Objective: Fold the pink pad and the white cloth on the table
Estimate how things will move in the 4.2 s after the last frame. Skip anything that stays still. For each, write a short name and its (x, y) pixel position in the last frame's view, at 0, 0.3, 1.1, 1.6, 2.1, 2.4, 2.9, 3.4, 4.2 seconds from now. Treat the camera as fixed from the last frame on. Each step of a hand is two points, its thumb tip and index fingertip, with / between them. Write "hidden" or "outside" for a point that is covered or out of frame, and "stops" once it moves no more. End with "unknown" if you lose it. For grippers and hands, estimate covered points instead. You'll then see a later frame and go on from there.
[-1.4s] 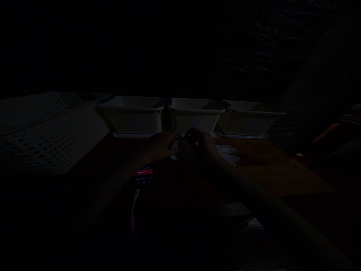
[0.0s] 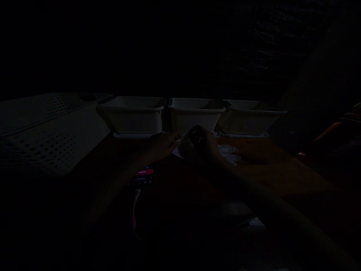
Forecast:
left hand: (179, 143)/(181, 138) (179, 143)/(179, 141) (179, 142)/(177, 142) (176, 144)/(175, 145) (179, 142)/(176, 143) (179, 144)/(177, 143) (178, 145)/(178, 144) (176, 145)/(176, 145) (176, 143)/(178, 143)
right hand: (192, 137)/(190, 134) (190, 138)/(189, 135) (186, 140)/(184, 131) (183, 146)/(180, 141) (186, 144)/(182, 142) stops

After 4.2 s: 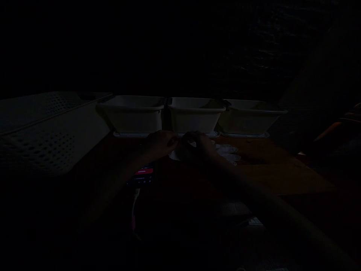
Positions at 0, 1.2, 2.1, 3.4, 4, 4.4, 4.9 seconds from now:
left hand: (176, 143)/(178, 143) (180, 141)/(179, 141) (177, 140)/(179, 136) (170, 141)/(173, 137) (169, 151)/(174, 143) stops
right hand: (187, 144)/(182, 142) (186, 143)/(183, 142) (187, 143)/(184, 142) (177, 153)/(173, 151) (176, 156)/(172, 144) (177, 157)/(171, 145) unknown

